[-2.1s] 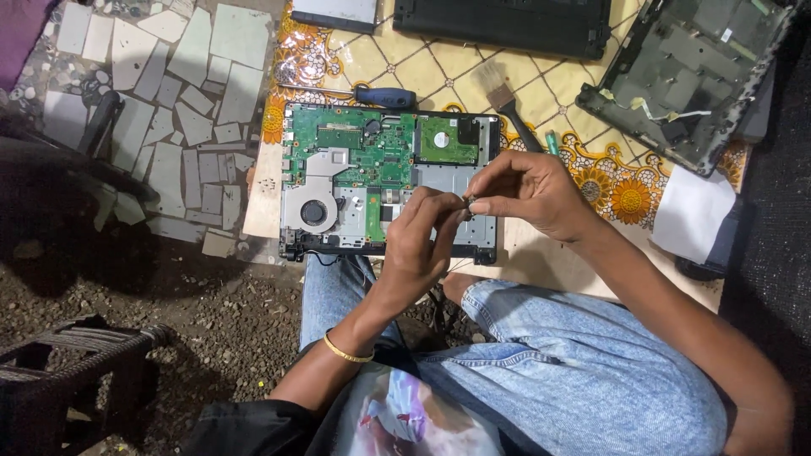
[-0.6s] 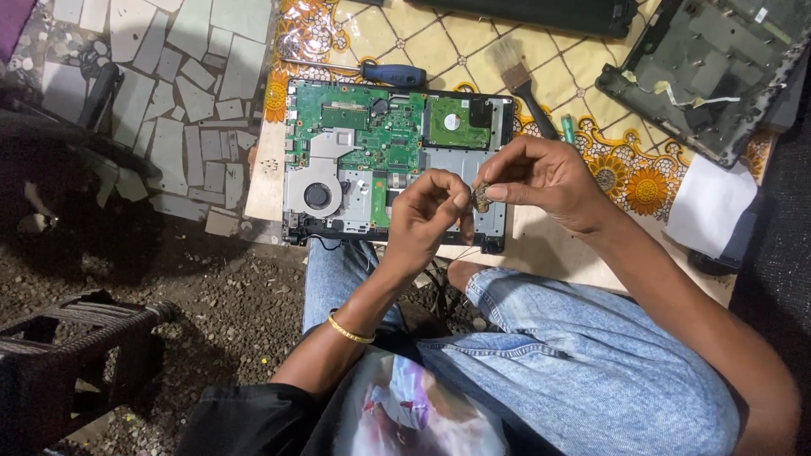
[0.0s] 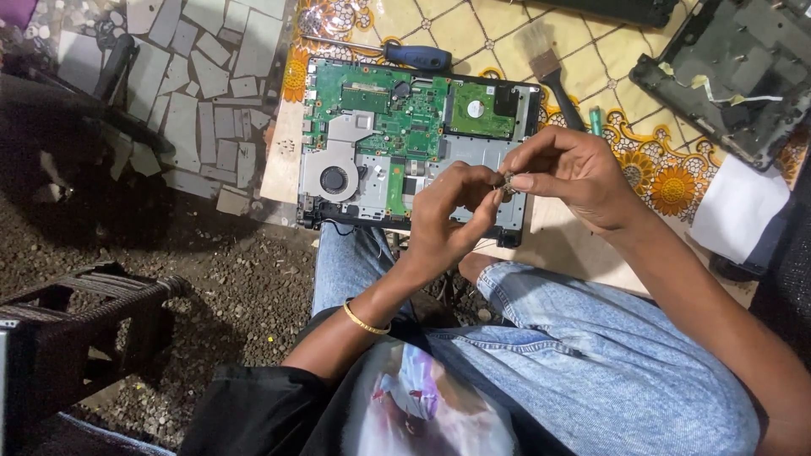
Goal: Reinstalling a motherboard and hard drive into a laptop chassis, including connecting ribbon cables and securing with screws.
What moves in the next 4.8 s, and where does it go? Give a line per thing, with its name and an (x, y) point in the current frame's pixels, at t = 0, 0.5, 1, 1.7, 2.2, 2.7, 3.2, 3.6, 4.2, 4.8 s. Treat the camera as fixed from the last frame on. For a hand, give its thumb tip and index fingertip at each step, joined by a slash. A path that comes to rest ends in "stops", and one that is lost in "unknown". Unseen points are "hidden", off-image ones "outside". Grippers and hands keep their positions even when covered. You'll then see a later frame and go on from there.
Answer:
blue-handled screwdriver: (411, 56) (411, 56) (411, 56) (411, 56) (411, 56) (411, 56) (410, 47) (274, 121) (277, 203) (286, 221)
small magnet covered with screws: (507, 185) (511, 184) (534, 171) (575, 90) (572, 83) stops
tiny screw: hidden hidden hidden hidden (435, 182) (484, 144) (507, 123) (516, 124) (478, 189) (476, 188)
left hand: (497, 192)/(498, 178) (500, 196)/(506, 191) (445, 221)/(446, 220) (432, 263)/(435, 253) (435, 187)/(431, 170) (446, 151)/(449, 132) (426, 48)/(428, 36) (254, 151)/(240, 62) (187, 222)/(272, 207) (215, 263)/(289, 235)
right hand: (515, 183)/(517, 166) (517, 181)/(520, 166) (538, 166)/(538, 149) (576, 84)/(582, 76) (447, 196)/(442, 180) (488, 140)/(483, 139) (509, 128)/(501, 153) (519, 128)/(518, 159) (479, 177)/(481, 207) (477, 178)/(478, 206)

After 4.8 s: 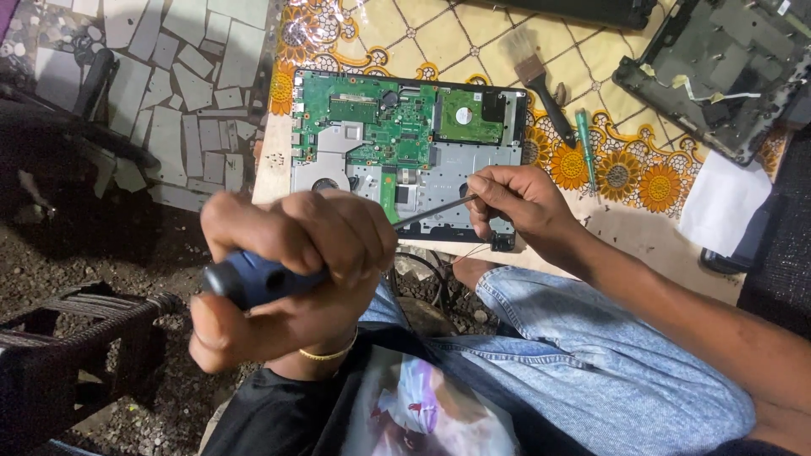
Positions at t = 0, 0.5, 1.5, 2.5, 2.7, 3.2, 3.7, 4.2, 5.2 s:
blue-handled screwdriver: (291, 267) (288, 278) (192, 237) (230, 214) (231, 214) (252, 203) (261, 216) (269, 213) (269, 203)
tiny screw: (473, 196) (469, 199) (289, 210) hidden hidden hidden hidden hidden hidden
left hand: (216, 309)/(291, 269) (202, 327)/(282, 278) (163, 233)/(193, 220) (205, 211)/(245, 202) (209, 207)/(246, 201) (235, 209)/(265, 177) (297, 228)/(284, 197) (300, 222)/(285, 189) (282, 207)/(265, 177)
right hand: (474, 187)/(475, 215) (472, 186)/(468, 212) (472, 226)/(473, 201) (454, 237)/(455, 214) (457, 235)/(456, 215) (443, 216)/(432, 198) (250, 231)/(256, 189) (298, 250)/(228, 163) (286, 240)/(254, 182)

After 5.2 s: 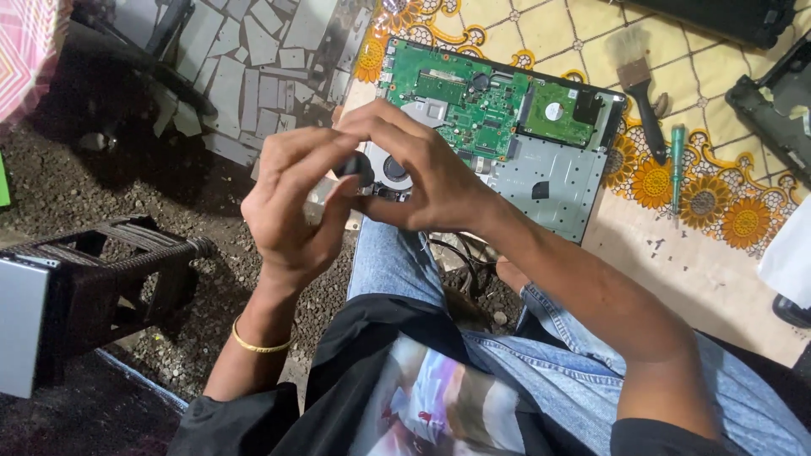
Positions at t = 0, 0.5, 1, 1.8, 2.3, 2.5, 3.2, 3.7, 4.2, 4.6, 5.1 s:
blue-handled screwdriver: (351, 167) (336, 171) (341, 194) (250, 204) (259, 210) (278, 206) (360, 202) (434, 212) (440, 206) (432, 200) (436, 199)
small magnet covered with screws: (661, 104) (661, 104) (661, 104) (661, 104) (661, 104) (661, 104) (584, 101) (493, 179) (491, 176) (488, 174) (486, 166)
left hand: (356, 176)/(352, 142) (370, 176)/(353, 153) (361, 203)/(352, 188) (250, 199)/(186, 170) (265, 204)/(210, 169) (284, 204)/(234, 165) (410, 184)/(404, 176) (484, 189)/(486, 173) (477, 188)/(484, 173) (472, 183)/(476, 175) (469, 179)/(478, 168)
right hand: (350, 209)/(334, 145) (351, 201)/(338, 157) (394, 181)/(383, 104) (431, 223)/(442, 130) (631, 101)/(642, 83) (649, 102)/(660, 79) (600, 91)/(607, 54) (498, 184)/(501, 148) (490, 182)/(497, 151) (488, 179)/(496, 151) (486, 172)/(499, 147)

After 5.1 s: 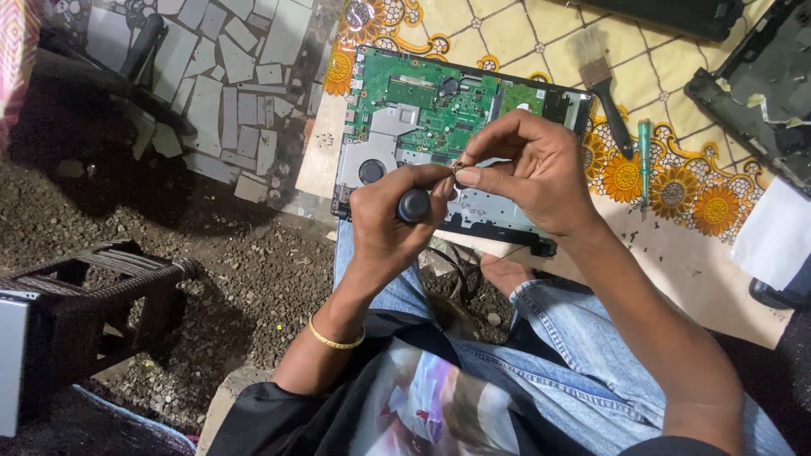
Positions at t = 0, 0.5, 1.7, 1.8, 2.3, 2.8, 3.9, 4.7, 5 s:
blue-handled screwdriver: (413, 205) (410, 203) (346, 203) (345, 202) (353, 198) (376, 200) (236, 271) (239, 257) (241, 259)
small magnet covered with screws: (459, 171) (461, 171) (639, 88) (637, 91) (616, 89) stops
tiny screw: hidden hidden hidden hidden hidden (419, 177) (444, 183) stops
left hand: (445, 184)/(453, 172) (444, 185)/(452, 173) (390, 191)/(390, 178) (389, 189)/(387, 178) (395, 185)/(397, 184) (408, 177)/(415, 183) (187, 265)/(201, 263) (192, 244)/(211, 249) (203, 243)/(216, 252)
right hand: (463, 175)/(474, 150) (468, 170)/(479, 146) (643, 77)/(657, 60) (644, 88)/(654, 75) (489, 128)/(493, 115) (427, 182)/(425, 174) (449, 180)/(445, 189) stops

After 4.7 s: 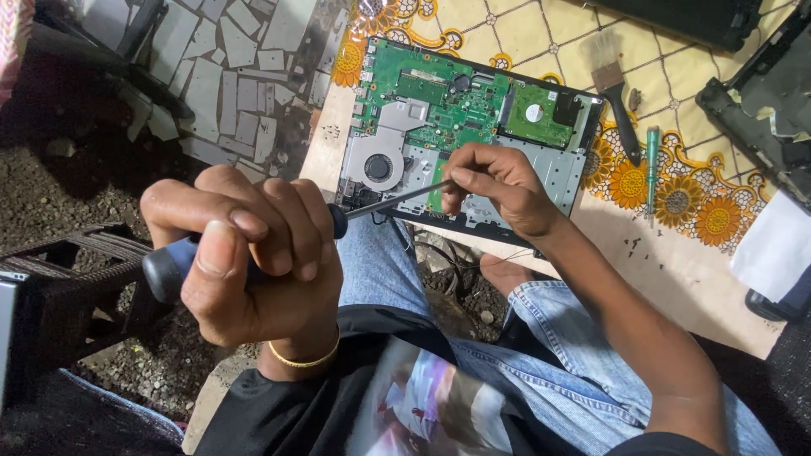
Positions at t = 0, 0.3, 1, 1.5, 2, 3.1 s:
blue-handled screwdriver: (264, 244) (266, 246) (263, 246) (265, 258) (280, 288) (263, 226)
tiny screw: (451, 181) (449, 182) (448, 181) (453, 186) (448, 184) (368, 165)
left hand: (219, 228)/(236, 235) (229, 228)/(241, 238) (228, 231)/(240, 236) (228, 258)/(242, 254) (294, 296)/(297, 295) (301, 188)/(289, 199)
right hand: (458, 178)/(451, 186) (457, 176)/(453, 187) (456, 177)/(445, 189) (456, 176)/(461, 200) (453, 176)/(457, 198) (462, 155)/(456, 170)

